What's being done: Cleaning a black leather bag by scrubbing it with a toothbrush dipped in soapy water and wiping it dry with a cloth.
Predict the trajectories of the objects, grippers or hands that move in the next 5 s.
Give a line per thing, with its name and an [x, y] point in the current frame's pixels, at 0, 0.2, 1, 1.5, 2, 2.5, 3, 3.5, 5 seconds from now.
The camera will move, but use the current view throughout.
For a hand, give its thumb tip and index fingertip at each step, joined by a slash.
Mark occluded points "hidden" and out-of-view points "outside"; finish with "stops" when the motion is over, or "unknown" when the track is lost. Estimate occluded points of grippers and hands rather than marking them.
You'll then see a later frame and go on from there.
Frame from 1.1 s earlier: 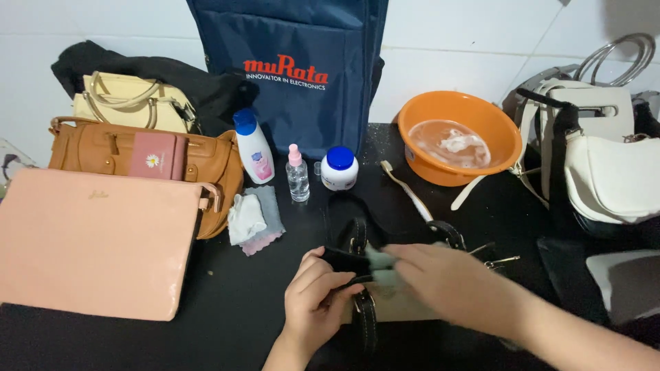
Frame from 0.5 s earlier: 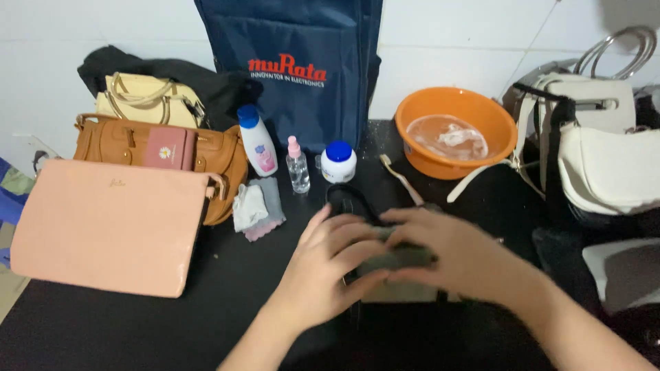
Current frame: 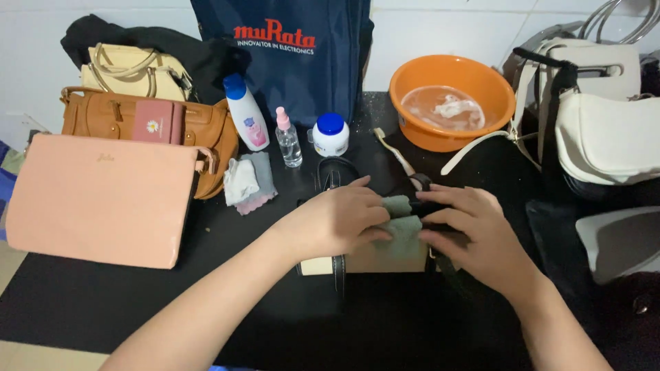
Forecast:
green cleaning cloth: [398, 225] [384, 220] [312, 217] [373, 219] [361, 216] [313, 220] [329, 218] [360, 206] [462, 245]
left hand: [389, 240]/[370, 234] [372, 234]/[354, 235] [305, 236]/[308, 226] [367, 221]/[352, 232] [350, 227]/[347, 229] [300, 239]/[307, 226] [318, 230]/[317, 226] [352, 207]/[340, 228] [355, 203]/[348, 177]
right hand: [421, 239]/[423, 225] [425, 231]/[425, 223] [426, 229]/[430, 224] [423, 228]/[426, 222] [423, 228]/[428, 221] [425, 231]/[426, 225] [423, 227]/[426, 222] [422, 225]/[425, 219] [460, 254]/[449, 235]

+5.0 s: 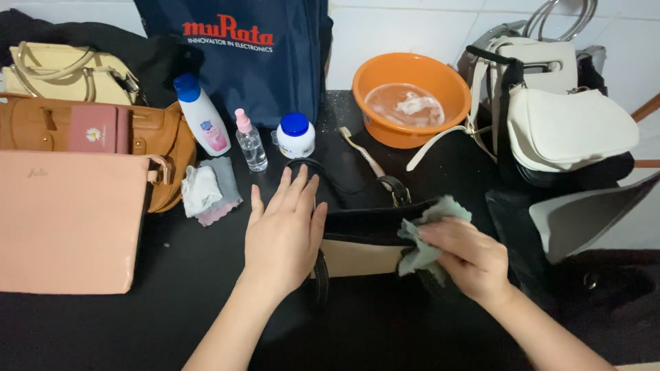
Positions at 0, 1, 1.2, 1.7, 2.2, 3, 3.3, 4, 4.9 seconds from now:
green cleaning cloth: [431, 239] [407, 207] [430, 201] [401, 183] [368, 225] [402, 147] [395, 161] [384, 207] [407, 210]
black and beige leather handbag: [363, 243] [361, 237] [361, 235] [362, 231] [353, 246] [347, 242] stops
left hand: [324, 205]/[315, 179] [383, 211]/[377, 211] [387, 211]/[376, 209] [373, 167]/[357, 170] [375, 169]/[375, 162] [375, 175]/[393, 168] [393, 258]/[366, 116] [424, 232]/[403, 207] [393, 173]/[428, 141]
right hand: [429, 248]/[419, 231] [422, 210]/[405, 196] [433, 203]/[423, 196] [415, 184]/[413, 171] [361, 204]/[364, 214] [437, 175]/[407, 120] [460, 187]/[402, 149] [461, 255]/[436, 176] [412, 193]/[412, 188]

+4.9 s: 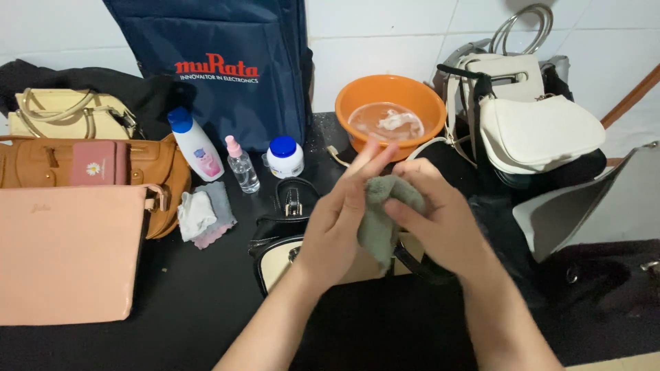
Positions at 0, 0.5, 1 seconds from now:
green cleaning cloth: [386, 216] [521, 202] [473, 216]
black and beige leather handbag: [340, 254] [353, 242] [338, 249]
left hand: [361, 181]/[393, 152] [382, 179]/[395, 175] [398, 232]/[399, 218]
right hand: [388, 200]/[389, 195] [518, 194]/[511, 136] [483, 173]/[478, 152]

